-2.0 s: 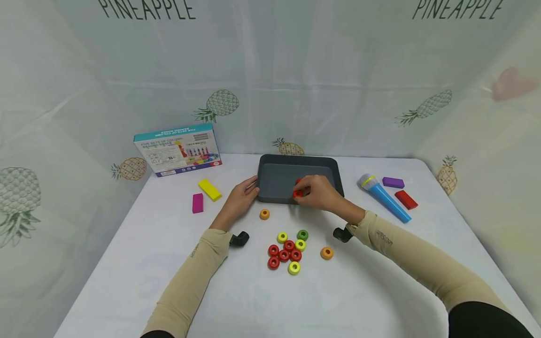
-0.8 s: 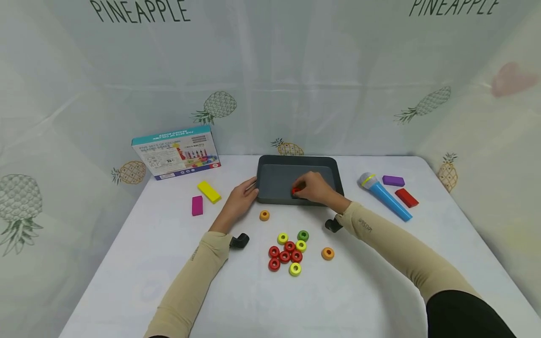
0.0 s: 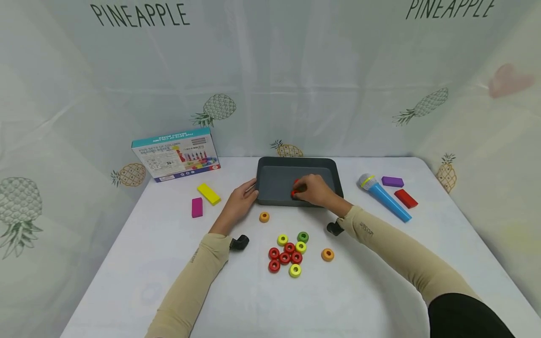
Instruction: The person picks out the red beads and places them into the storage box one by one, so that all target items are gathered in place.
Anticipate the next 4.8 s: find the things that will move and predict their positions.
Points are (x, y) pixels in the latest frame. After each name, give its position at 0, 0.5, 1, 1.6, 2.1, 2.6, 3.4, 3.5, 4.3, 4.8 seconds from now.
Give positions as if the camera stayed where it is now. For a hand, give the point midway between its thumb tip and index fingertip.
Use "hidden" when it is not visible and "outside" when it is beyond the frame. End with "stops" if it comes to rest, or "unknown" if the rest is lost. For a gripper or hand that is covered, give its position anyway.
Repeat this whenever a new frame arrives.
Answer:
red bead: (297, 258) (297, 258) (297, 258) (297, 258) (297, 258) (295, 257) (298, 252) (298, 249) (302, 220) (303, 201)
right hand: (296, 194) (299, 191) (293, 214) (294, 244) (296, 263) (293, 265) (297, 259) (297, 256) (302, 224) (303, 205)

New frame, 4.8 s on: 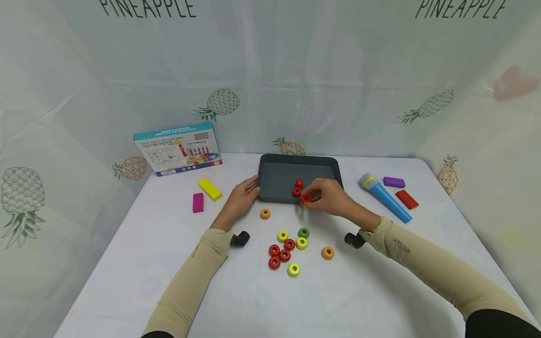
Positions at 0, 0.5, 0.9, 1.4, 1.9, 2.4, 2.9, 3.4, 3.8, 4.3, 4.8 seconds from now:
red bead: (305, 199) (307, 188) (309, 180) stops
right hand: (305, 203) (308, 191) (309, 184) (307, 177) (307, 178) (305, 177) (298, 183) (294, 193) (289, 222) (288, 244) (287, 249)

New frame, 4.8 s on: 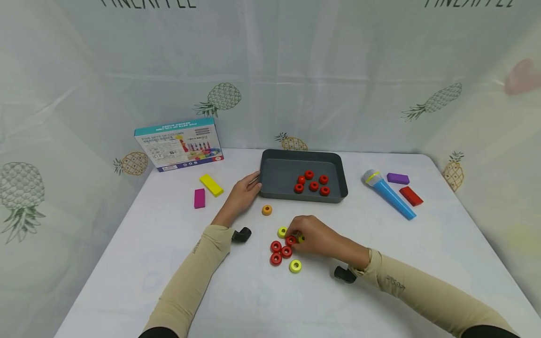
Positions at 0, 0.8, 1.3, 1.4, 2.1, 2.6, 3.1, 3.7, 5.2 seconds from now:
red bead: (291, 241) (291, 238) (291, 226) (291, 222) (290, 198) (289, 186) stops
right hand: (288, 246) (289, 243) (291, 230) (291, 226) (290, 201) (289, 188) (288, 186) (287, 188) (281, 211)

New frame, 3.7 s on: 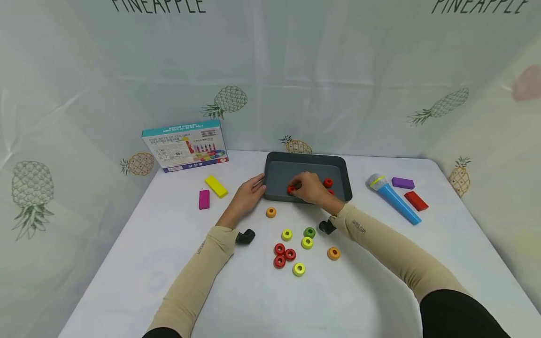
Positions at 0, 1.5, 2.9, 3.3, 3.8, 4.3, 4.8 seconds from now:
red bead: (290, 254) (290, 254) (291, 254) (291, 253) (292, 251) (294, 227) (300, 197)
right hand: (292, 191) (285, 213) (288, 261) (288, 261) (289, 257) (292, 232) (300, 203)

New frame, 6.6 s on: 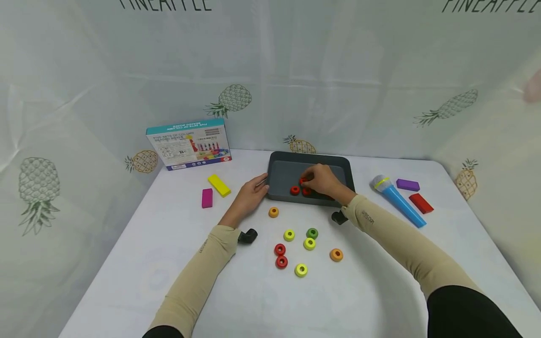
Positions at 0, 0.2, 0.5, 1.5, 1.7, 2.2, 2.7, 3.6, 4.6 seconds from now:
red bead: (280, 250) (280, 250) (280, 250) (280, 250) (280, 250) (280, 250) (280, 250) (282, 240) (292, 200)
right hand: (303, 182) (303, 182) (303, 181) (290, 214) (285, 229) (281, 247) (279, 255) (280, 246) (290, 204)

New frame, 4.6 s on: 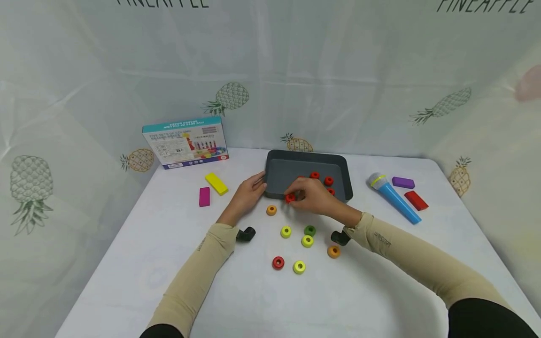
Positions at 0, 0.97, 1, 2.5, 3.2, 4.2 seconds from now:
red bead: (290, 198) (291, 178) stops
right hand: (289, 201) (290, 179) (290, 178) (292, 176) (283, 227) (277, 270)

